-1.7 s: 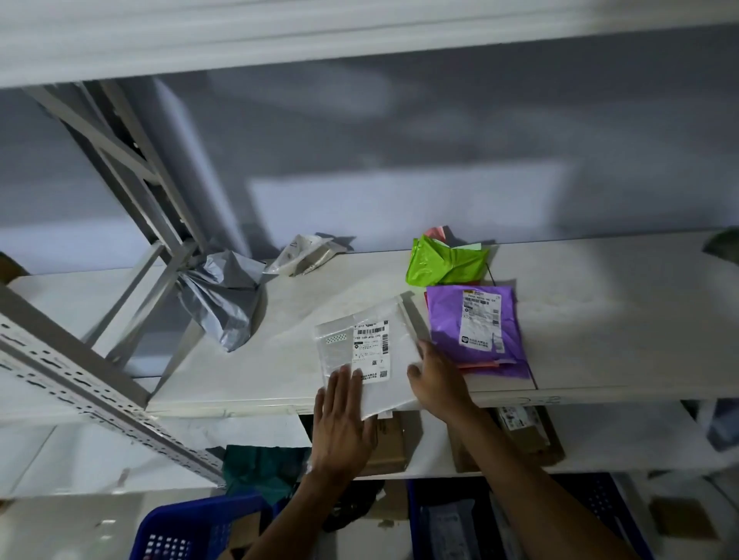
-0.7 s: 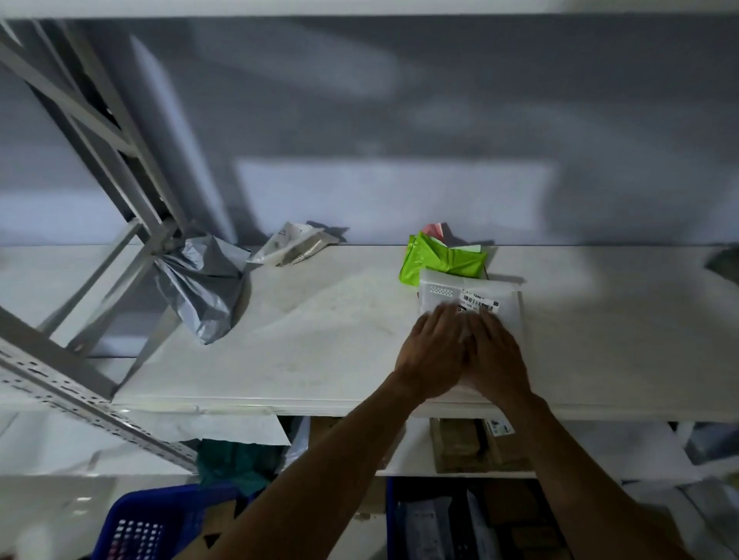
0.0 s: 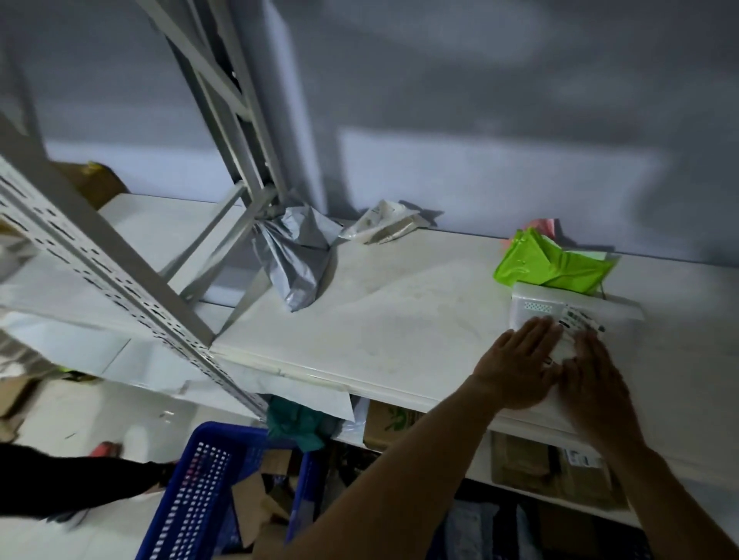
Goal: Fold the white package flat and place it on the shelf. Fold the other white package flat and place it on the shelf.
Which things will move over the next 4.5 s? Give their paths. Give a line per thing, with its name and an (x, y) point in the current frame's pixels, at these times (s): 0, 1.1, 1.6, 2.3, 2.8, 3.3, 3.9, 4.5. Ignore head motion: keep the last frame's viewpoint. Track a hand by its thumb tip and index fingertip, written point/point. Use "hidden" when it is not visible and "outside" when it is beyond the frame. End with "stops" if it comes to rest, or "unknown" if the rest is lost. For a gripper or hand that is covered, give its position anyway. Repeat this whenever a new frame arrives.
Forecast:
small white bubble mailer: (385, 223) (385, 223) (383, 222) (413, 298) (425, 358) (448, 351) (443, 357) (423, 283)
left hand: (555, 366)/(547, 328) (348, 252)/(344, 256) (344, 240)/(354, 244) (371, 292)/(380, 309) (384, 313)/(386, 306) (432, 304)/(433, 315) (381, 296)/(389, 304) (412, 274)/(428, 298)
right hand: (566, 372)/(573, 374) (415, 251)/(411, 260) (394, 227)/(387, 234) (433, 297)/(434, 294) (459, 366)/(458, 369) (466, 364)/(459, 351) (503, 357)/(494, 365) (471, 337)/(463, 310)

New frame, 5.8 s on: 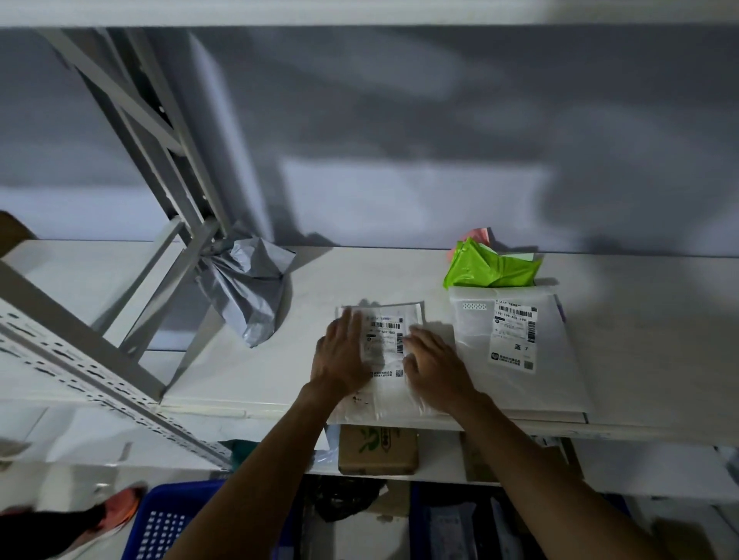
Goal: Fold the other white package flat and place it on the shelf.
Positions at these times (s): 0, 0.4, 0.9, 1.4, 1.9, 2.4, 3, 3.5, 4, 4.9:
small white bubble mailer: (381, 358) (383, 359) (383, 359) (383, 359) (383, 359) (383, 359) (383, 359) (383, 359) (403, 354) (395, 359)
left hand: (379, 361)/(360, 310) (380, 341)/(377, 322) (378, 347)/(377, 321) (378, 355)/(375, 331) (378, 368)/(376, 336) (380, 370)/(377, 342) (377, 400)/(372, 364) (369, 395)/(356, 365) (388, 363)/(389, 341) (386, 361)/(379, 342)
right hand: (409, 355)/(404, 340) (400, 346)/(405, 339) (394, 344)/(393, 330) (392, 348)/(395, 323) (389, 364)/(390, 339) (388, 375)/(392, 350) (401, 391)/(405, 364) (405, 392)/(410, 371) (385, 369)/(391, 342) (385, 348)/(384, 331)

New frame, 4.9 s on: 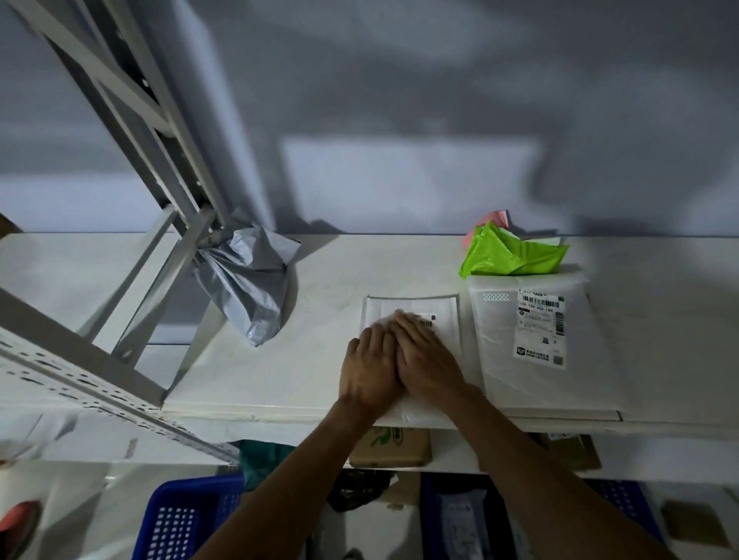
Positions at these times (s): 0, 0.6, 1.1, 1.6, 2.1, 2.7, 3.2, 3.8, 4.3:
small white bubble mailer: (411, 356) (411, 356) (411, 356) (411, 356) (411, 356) (405, 369) (442, 338) (531, 340) (524, 333)
left hand: (402, 357)/(393, 337) (404, 341)/(389, 304) (398, 337)/(383, 308) (407, 360)/(399, 326) (421, 434)/(407, 376) (383, 429)/(398, 377) (440, 405)/(442, 362) (537, 418)/(514, 360) (533, 393)/(516, 345)
right hand: (401, 344)/(399, 326) (412, 328)/(424, 304) (418, 329)/(434, 303) (418, 366)/(427, 345) (425, 386)/(428, 369) (444, 387)/(458, 344) (501, 357)/(506, 328) (604, 372)/(615, 339) (559, 366)/(554, 355)

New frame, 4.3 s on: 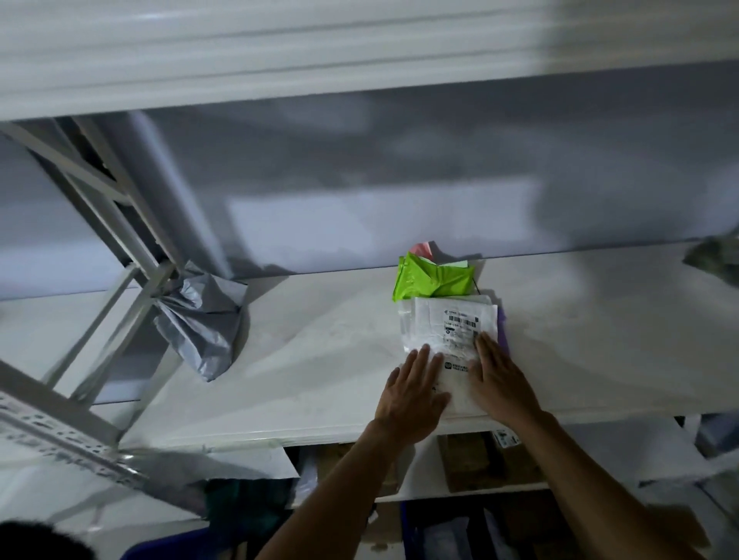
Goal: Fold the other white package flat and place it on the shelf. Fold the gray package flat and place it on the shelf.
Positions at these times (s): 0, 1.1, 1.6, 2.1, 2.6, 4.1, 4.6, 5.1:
gray plastic mailer: (200, 321) (200, 321) (200, 314) (226, 321) (301, 355) (299, 364) (304, 355) (296, 355)
left hand: (448, 394)/(435, 355) (206, 368)/(200, 368) (212, 356)/(201, 342) (255, 385)/(249, 355) (258, 373)/(248, 357) (271, 307)/(277, 308) (247, 303)/(245, 313) (246, 320)/(235, 313)
right hand: (471, 369)/(475, 361) (266, 363)/(266, 349) (211, 348)/(231, 357) (268, 349)/(268, 358) (353, 372)/(355, 382) (339, 341)/(335, 332) (384, 316)/(379, 314) (375, 303)/(374, 287)

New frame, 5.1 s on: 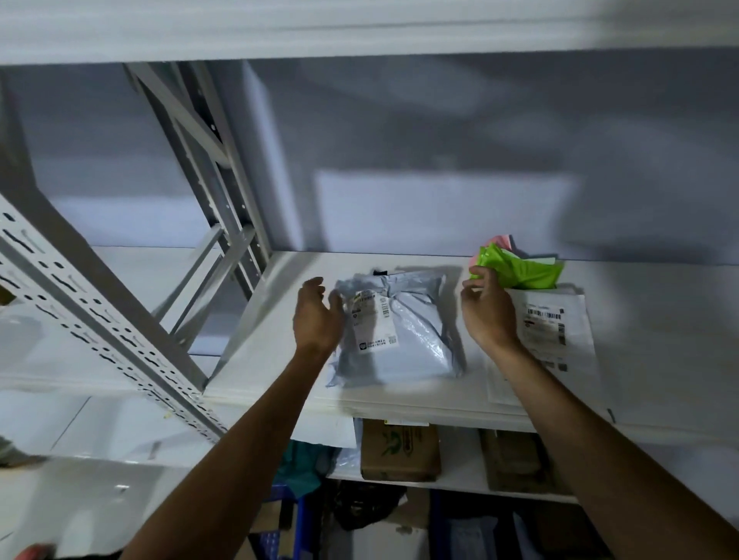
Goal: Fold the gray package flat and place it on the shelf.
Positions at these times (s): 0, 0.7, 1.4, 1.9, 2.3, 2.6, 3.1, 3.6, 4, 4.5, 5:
left hand: (335, 291)/(322, 282) (400, 342)/(392, 320) (406, 343)/(393, 311) (405, 348)/(391, 305) (395, 325)/(390, 303) (399, 327)/(389, 302) (398, 332)/(388, 302) (391, 351)/(384, 339) (370, 350)/(362, 336) (389, 330)/(390, 306) (392, 327)/(385, 301)
right hand: (465, 289)/(465, 273) (411, 349)/(413, 335) (416, 343)/(416, 315) (401, 332)/(409, 314) (407, 327)/(405, 310) (404, 327)/(409, 317) (404, 325)/(406, 306) (398, 358)/(400, 352) (419, 354)/(415, 345) (396, 331)/(394, 310) (398, 327)/(398, 307)

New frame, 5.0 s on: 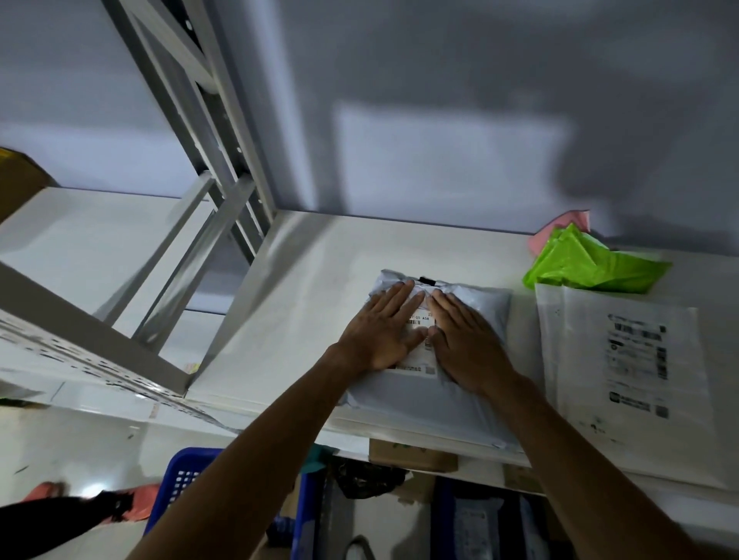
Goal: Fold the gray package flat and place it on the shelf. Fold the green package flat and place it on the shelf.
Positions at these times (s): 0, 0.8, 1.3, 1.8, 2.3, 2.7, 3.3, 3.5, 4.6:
left hand: (426, 329)/(418, 290) (419, 361)/(408, 327) (421, 367)/(417, 345) (384, 387)/(388, 369) (389, 377)/(391, 361) (436, 362)/(433, 331) (420, 334)/(405, 296) (415, 327)/(396, 290) (530, 269)/(520, 268)
right hand: (434, 327)/(433, 298) (440, 357)/(448, 331) (434, 373)/(432, 364) (470, 399)/(468, 376) (476, 388)/(477, 369) (439, 350)/(443, 331) (440, 332)/(444, 305) (451, 327)/(456, 301) (611, 272)/(601, 268)

